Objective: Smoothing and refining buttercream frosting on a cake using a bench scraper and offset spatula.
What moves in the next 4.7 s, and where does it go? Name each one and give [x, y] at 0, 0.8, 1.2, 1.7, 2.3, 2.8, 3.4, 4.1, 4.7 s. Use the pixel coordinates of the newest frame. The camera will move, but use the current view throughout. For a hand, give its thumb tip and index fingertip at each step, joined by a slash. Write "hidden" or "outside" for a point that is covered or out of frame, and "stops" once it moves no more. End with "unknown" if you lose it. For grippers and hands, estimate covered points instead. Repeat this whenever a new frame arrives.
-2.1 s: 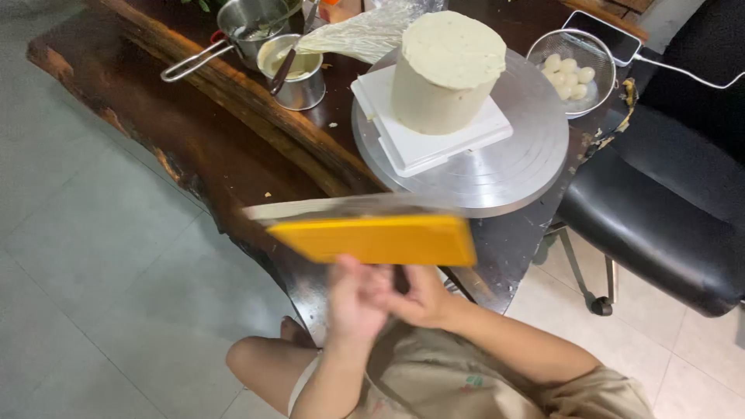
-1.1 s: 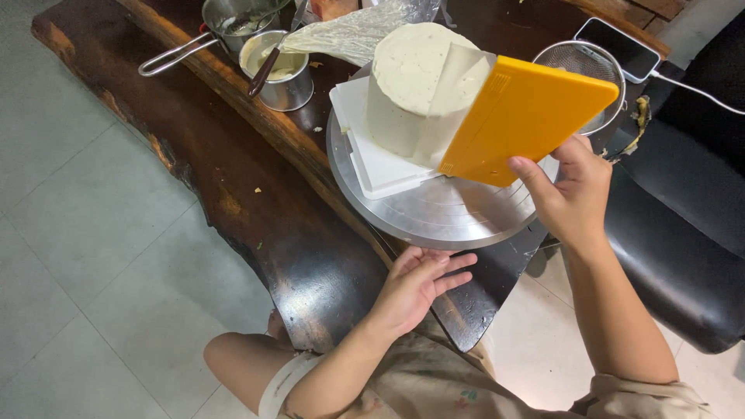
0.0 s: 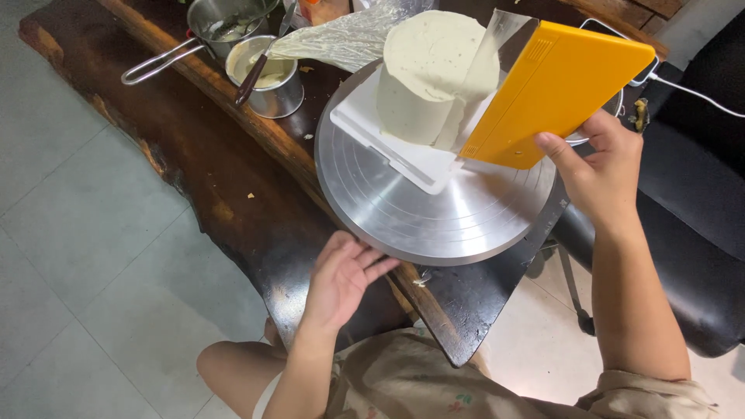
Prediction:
yellow bench scraper: [547, 93] [591, 99] [606, 111] [620, 131] [619, 145] [606, 143] [585, 140] [559, 119] [555, 99]
round metal cake turntable: [435, 161] [421, 150] [422, 149] [428, 146] [429, 146] [436, 142] [442, 145] [452, 150] [454, 157]
frosted cake on white square board: [435, 81] [461, 78] [470, 92] [479, 108] [474, 127] [469, 129] [452, 136] [431, 125] [431, 102]
left hand: [344, 241]/[347, 244] [346, 245]/[342, 238] [313, 233]/[308, 221] [310, 231]/[311, 215] [310, 232]/[310, 210] [319, 247]/[321, 225] [321, 253]/[320, 229] [316, 254]/[314, 229] [313, 258]/[310, 233]
right hand: [539, 135]/[547, 118] [581, 148]/[596, 131] [594, 159]/[613, 140] [605, 171]/[623, 158] [602, 181]/[618, 163] [593, 176]/[605, 157] [575, 173]/[585, 153] [552, 154]/[562, 129] [548, 137]/[562, 116]

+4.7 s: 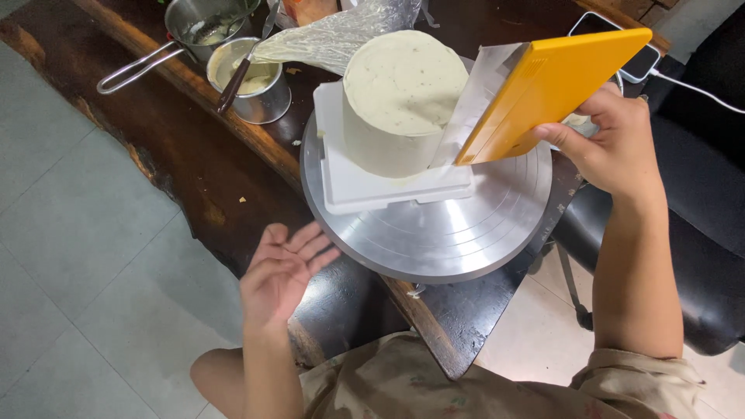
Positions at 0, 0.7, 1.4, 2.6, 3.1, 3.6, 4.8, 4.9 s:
yellow bench scraper: [541, 93] [571, 68] [570, 59] [515, 76] [512, 90] [528, 104] [566, 98] [563, 98]
round metal cake turntable: [426, 168] [415, 166] [398, 165] [404, 133] [398, 120] stops
frosted cake on white square board: [402, 107] [415, 84] [395, 84] [380, 74] [379, 89] [395, 94] [445, 65] [445, 63]
left hand: [292, 267]/[288, 241] [278, 255]/[275, 229] [265, 248]/[260, 226] [358, 272]/[354, 224] [395, 279]/[401, 228] [399, 262]/[383, 209] [418, 276]/[412, 224] [424, 283]/[428, 225]
right hand: [534, 133]/[549, 111] [569, 108]/[587, 92] [563, 101]/[572, 83] [501, 124]/[514, 116] [502, 144]/[515, 136] [512, 161]/[525, 153] [543, 155]/[556, 153] [544, 154]/[557, 152]

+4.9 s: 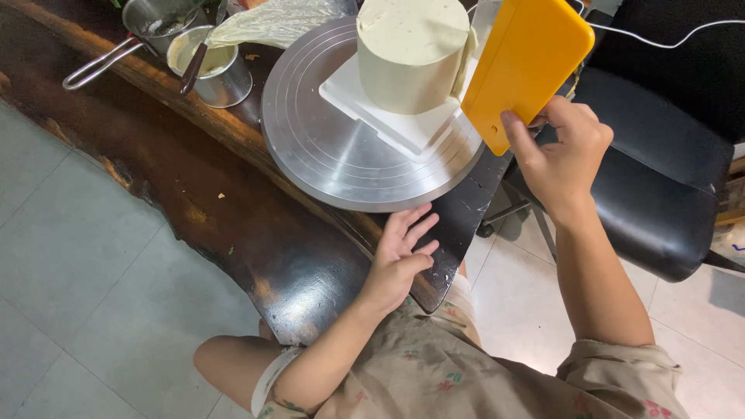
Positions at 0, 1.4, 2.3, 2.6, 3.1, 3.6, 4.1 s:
yellow bench scraper: [521, 64] [505, 148] [129, 301] [125, 298] [140, 265] [168, 264] [182, 238]
frosted cake on white square board: [411, 54] [389, 25] stops
offset spatula with dark handle: [205, 44] [205, 44] hidden hidden [162, 63] [265, 203] [292, 210]
left hand: [427, 260]/[421, 206] [426, 284]/[427, 240] [123, 334]/[112, 306] [113, 329]/[99, 305] [95, 291]/[106, 265] [116, 252]/[144, 237] [135, 220]/[163, 209]
right hand: [514, 118]/[526, 114] [477, 178]/[495, 167] [155, 60]/[165, 40] [181, 63]/[197, 47] [229, 10]/[240, 24] [343, 179]/[335, 167] [365, 188]/[351, 179]

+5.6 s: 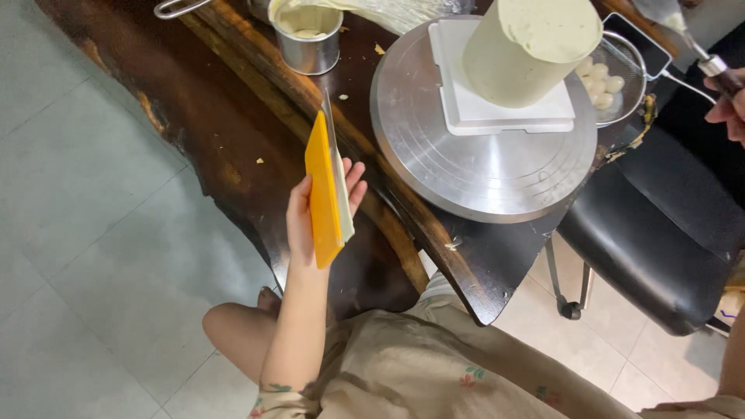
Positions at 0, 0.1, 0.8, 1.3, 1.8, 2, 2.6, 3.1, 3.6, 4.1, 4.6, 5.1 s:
yellow bench scraper: [327, 186] [341, 188] [357, 199] [360, 202] [382, 214] [386, 216] [342, 165] [341, 158] [353, 169] [363, 177] [386, 178] [399, 206]
round metal cake turntable: [484, 119] [484, 119] [484, 111] [480, 106] [490, 105] [490, 104] [484, 112] stops
frosted cake on white square board: [530, 51] [530, 51] [529, 36] [522, 30] [526, 30] [524, 30] [518, 51] stops
offset spatula with dark handle: hidden [707, 60] [662, 83] [666, 81] [633, 89] [620, 87] [579, 187] [512, 235] [514, 231] [527, 209] [581, 137] [562, 120]
left hand: [308, 175]/[336, 158] [321, 177]/[352, 155] [338, 181]/[370, 156] [342, 183]/[373, 158] [363, 192]/[396, 167] [367, 194]/[398, 169] [298, 170]/[312, 147] [302, 160]/[318, 143] [318, 161]/[334, 151] [330, 164]/[347, 155] [358, 161]/[383, 150] [374, 178]/[400, 168]

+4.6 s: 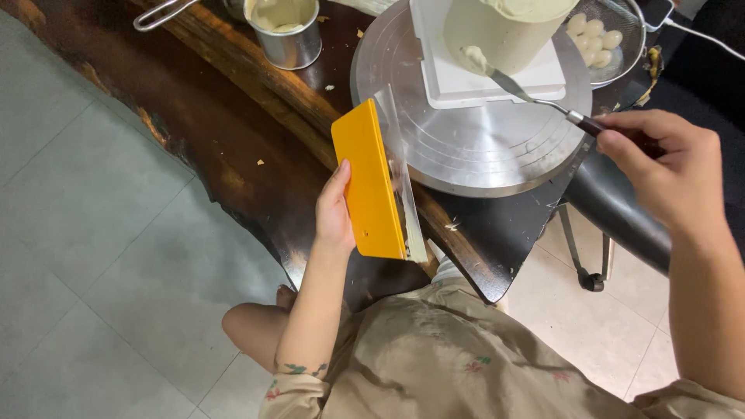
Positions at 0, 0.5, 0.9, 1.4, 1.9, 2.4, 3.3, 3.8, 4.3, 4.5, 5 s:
yellow bench scraper: [375, 178] [390, 204] [398, 215] [401, 223] [411, 235] [417, 236] [406, 225] [397, 221] [332, 209] [298, 209] [253, 213]
offset spatula with dark handle: [568, 114] [544, 100] [538, 103] [562, 69] [502, 25] [493, 6] [508, 15] hidden hidden hidden hidden
left hand: [345, 164]/[369, 150] [362, 179]/[387, 166] [369, 190]/[395, 175] [371, 198]/[398, 186] [381, 206]/[410, 195] [387, 205]/[417, 194] [375, 197]/[406, 186] [364, 195]/[393, 183] [298, 204]/[323, 181] [262, 217]/[278, 196] [218, 224]/[229, 201]
right hand: [602, 137]/[604, 126] [586, 122]/[584, 112] [569, 116]/[570, 117] [630, 63]/[606, 56] [545, 24]/outside [556, 20]/outside [549, 11]/outside unknown

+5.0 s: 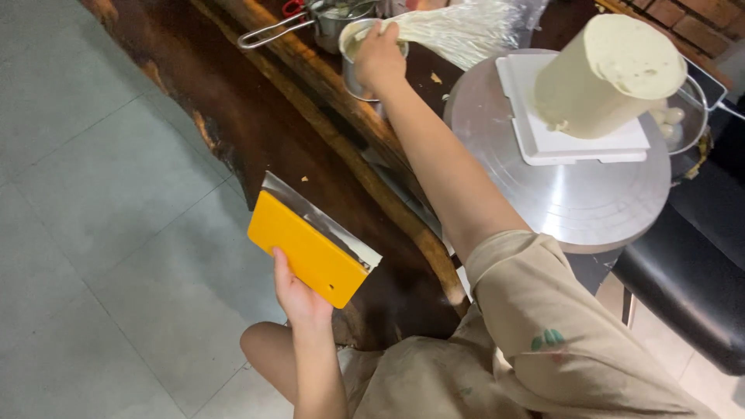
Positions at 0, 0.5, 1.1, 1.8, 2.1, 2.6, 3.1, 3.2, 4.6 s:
yellow bench scraper: [311, 244] [339, 208] outside [675, 139] [689, 133] [710, 140] [722, 148] [725, 151] [740, 187]
round metal cake turntable: [558, 150] [558, 150] [558, 150] [576, 173] [578, 168] [576, 164] [562, 157] [564, 156] [584, 158]
frosted cake on white square board: [605, 81] [605, 81] [605, 81] [614, 97] [622, 96] [632, 100] [628, 106] [630, 108] [619, 144]
left hand: [274, 252]/[288, 227] [336, 246]/[346, 206] [519, 279]/[519, 270] [544, 293]/[544, 255] [536, 284]/[533, 243] [486, 245]/[485, 207] [466, 243]/[468, 198] [466, 244]/[472, 200] [470, 235]/[474, 187]
right hand: [372, 58]/[384, 23] [470, 218]/[452, 188] [739, 277]/[744, 276] [665, 175]/[674, 164] [674, 171]/[683, 161] [699, 173]/[708, 162] [713, 179]/[718, 175] [715, 180]/[719, 178] [734, 209]/[742, 203]

